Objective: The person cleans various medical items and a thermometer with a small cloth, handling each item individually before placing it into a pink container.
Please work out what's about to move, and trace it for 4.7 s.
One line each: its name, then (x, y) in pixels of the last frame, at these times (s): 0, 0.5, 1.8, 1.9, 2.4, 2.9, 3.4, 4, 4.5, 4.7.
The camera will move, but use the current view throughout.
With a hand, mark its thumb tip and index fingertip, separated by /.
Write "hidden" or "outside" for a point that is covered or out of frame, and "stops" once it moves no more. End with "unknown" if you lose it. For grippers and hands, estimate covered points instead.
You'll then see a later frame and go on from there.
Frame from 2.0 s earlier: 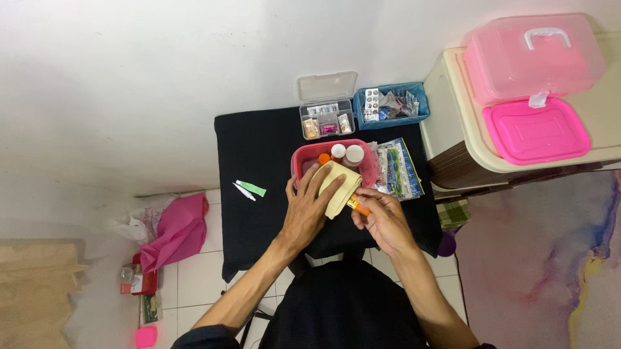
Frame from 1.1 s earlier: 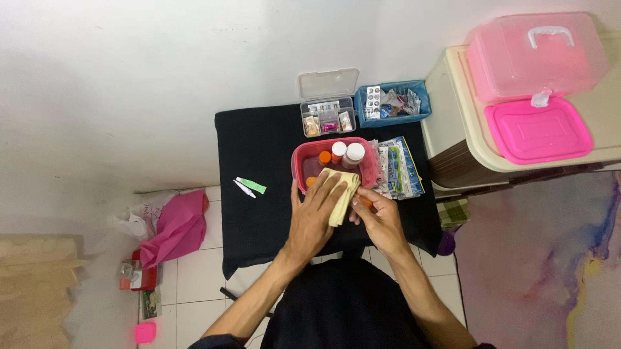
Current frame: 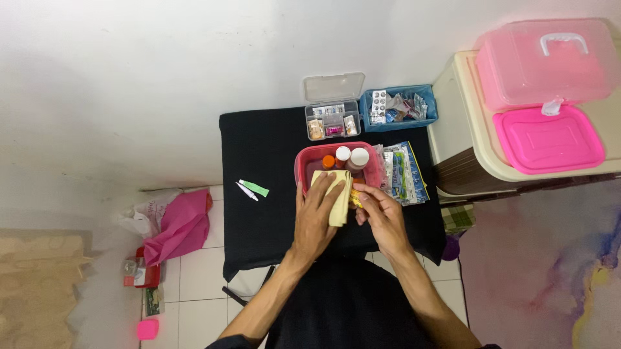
folded yellow cloth: (332, 196) (329, 195) (301, 181) (312, 192) (325, 197) (321, 195) (299, 178) (315, 186) (319, 196) (287, 192)
left hand: (334, 214)/(341, 182) (333, 220)/(351, 187) (304, 194)/(307, 165) (311, 200)/(309, 173) (324, 205)/(324, 182) (318, 213)/(322, 178) (295, 191)/(298, 163) (313, 210)/(326, 174) (316, 219)/(329, 186) (285, 204)/(285, 178)
right hand: (362, 195)/(354, 187) (356, 198)/(349, 189) (347, 206)/(348, 189) (346, 207)/(345, 190) (351, 198)/(348, 189) (361, 192)/(355, 185) (346, 205)/(345, 189) (350, 204)/(353, 190) (342, 207)/(343, 193) (345, 206)/(346, 193)

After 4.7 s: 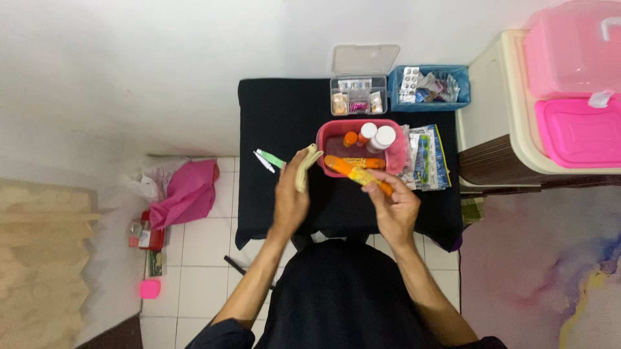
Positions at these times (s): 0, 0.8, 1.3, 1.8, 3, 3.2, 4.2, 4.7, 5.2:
folded yellow cloth: (306, 167) (310, 190) (298, 187) (298, 187) (298, 187) (298, 187) (298, 187) (305, 191) (302, 193)
orange tablet tube: (358, 174) (344, 177) (368, 158) (374, 150) (360, 153) stops
small white ointment tube: (264, 162) (264, 162) (264, 162) (264, 162) (264, 162) (265, 162) (268, 162) (329, 185) (371, 191)
left hand: (304, 179)/(308, 152) (305, 189)/(302, 170) (363, 164)/(366, 143) (367, 156)/(367, 143) (355, 145)/(354, 141) (303, 137)/(297, 131) (260, 167)/(259, 161) (304, 189)/(301, 172) (307, 192)/(301, 182)
right hand: (367, 186)/(370, 172) (350, 190)/(356, 177) (384, 171)/(390, 162) (399, 154)/(408, 142) (397, 157)/(399, 149) (363, 156)/(365, 146) (275, 164)/(278, 159) (331, 177)/(333, 163) (374, 178)/(371, 172)

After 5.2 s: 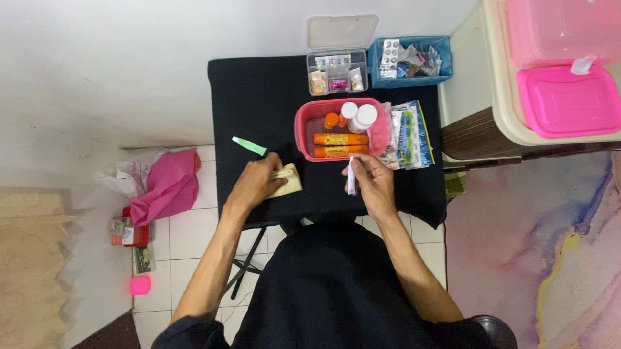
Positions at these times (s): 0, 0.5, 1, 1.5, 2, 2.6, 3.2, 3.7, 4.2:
folded yellow cloth: (283, 181) (316, 165) (351, 155) (335, 156) (318, 152) (328, 171) (327, 155) (331, 162) (335, 166)
small white ointment tube: (351, 176) (357, 171) (356, 169) (355, 168) (344, 162) (353, 154) (343, 163) (360, 167) (360, 167)
left hand: (286, 181)/(279, 171) (325, 163)/(318, 156) (360, 170)/(366, 143) (333, 173)/(354, 147) (317, 159)/(327, 134) (333, 178)/(338, 152) (328, 163)/(330, 133) (328, 179)/(343, 149) (330, 186)/(349, 156)
right hand: (354, 163)/(350, 157) (361, 176)/(361, 158) (365, 166)/(363, 156) (358, 170)/(355, 160) (355, 169)/(351, 161) (353, 161)/(365, 130) (354, 168)/(352, 160) (352, 171)/(353, 157) (360, 167)/(358, 157)

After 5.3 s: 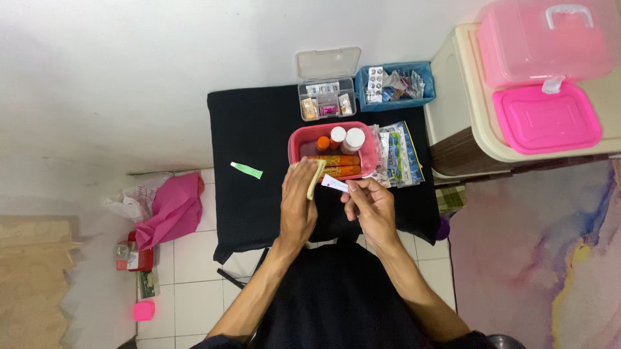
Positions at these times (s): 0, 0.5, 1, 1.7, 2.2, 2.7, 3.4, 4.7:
folded yellow cloth: (313, 178) (304, 175) (313, 179) (327, 182) (332, 185) (318, 189) (282, 197) (226, 208)
small white ointment tube: (336, 184) (334, 181) (337, 185) (348, 185) (348, 187) (336, 179) (321, 163) (311, 162)
small green ointment tube: (246, 170) (246, 170) (246, 170) (246, 170) (246, 170) (246, 170) (246, 170) (232, 170)
left hand: (308, 190)/(319, 164) (304, 185)/(308, 160) (309, 191)/(321, 163) (323, 199)/(334, 169) (328, 201)/(343, 177) (311, 181)/(319, 166) (279, 199)/(284, 182) (218, 205)/(219, 199)
right hand: (350, 185)/(344, 187) (348, 186)/(344, 183) (347, 192)/(345, 182) (348, 189)/(349, 174) (352, 191)/(350, 182) (347, 183)/(343, 175) (330, 162)/(328, 156) (253, 182)/(255, 174)

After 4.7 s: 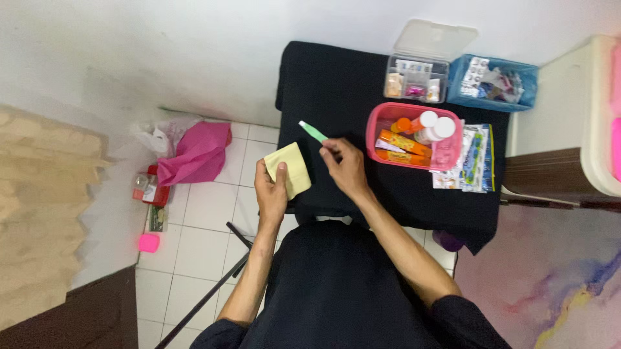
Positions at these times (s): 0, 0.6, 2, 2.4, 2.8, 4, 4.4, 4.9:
folded yellow cloth: (288, 170) (307, 144) (417, 175) (415, 168) (421, 160) (414, 189) (418, 169) (401, 165)
small green ointment tube: (314, 133) (324, 148) (449, 194) (447, 186) (441, 162) (449, 169) (447, 176) (452, 175)
left hand: (283, 165)/(282, 159) (297, 156)/(294, 130) (406, 186)/(438, 171) (399, 183)/(434, 163) (412, 170)/(424, 142) (404, 197)/(427, 177) (399, 184)/(429, 156) (385, 182)/(415, 154)
right hand: (321, 150)/(323, 143) (332, 146)/(329, 147) (434, 187)/(423, 177) (433, 184)/(424, 174) (426, 172)/(426, 165) (439, 169)/(434, 164) (433, 187)/(437, 178) (442, 194)/(444, 185)

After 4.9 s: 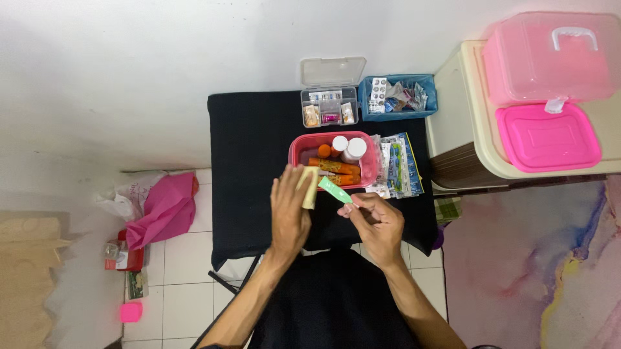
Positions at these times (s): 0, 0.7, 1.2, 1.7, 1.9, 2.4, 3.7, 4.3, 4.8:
folded yellow cloth: (309, 187) (320, 199) (323, 201) (317, 196) (321, 197) (324, 202) (321, 199) (305, 186) (311, 195)
small green ointment tube: (336, 191) (341, 198) (341, 198) (342, 198) (345, 200) (342, 200) (343, 199) (334, 195) (336, 199)
left hand: (301, 206)/(316, 175) (312, 209)/(323, 187) (324, 215)/(337, 192) (315, 209)/(329, 184) (317, 213)/(337, 189) (321, 207)/(335, 187) (318, 216)/(338, 192) (305, 195)/(314, 171) (309, 207)/(327, 178)
right hand: (349, 207)/(349, 198) (345, 205)/(344, 198) (348, 201)/(343, 199) (353, 195)/(344, 199) (356, 195)/(347, 200) (347, 201)/(340, 195) (350, 194)/(344, 197) (353, 197)/(348, 198) (347, 206)/(346, 197)

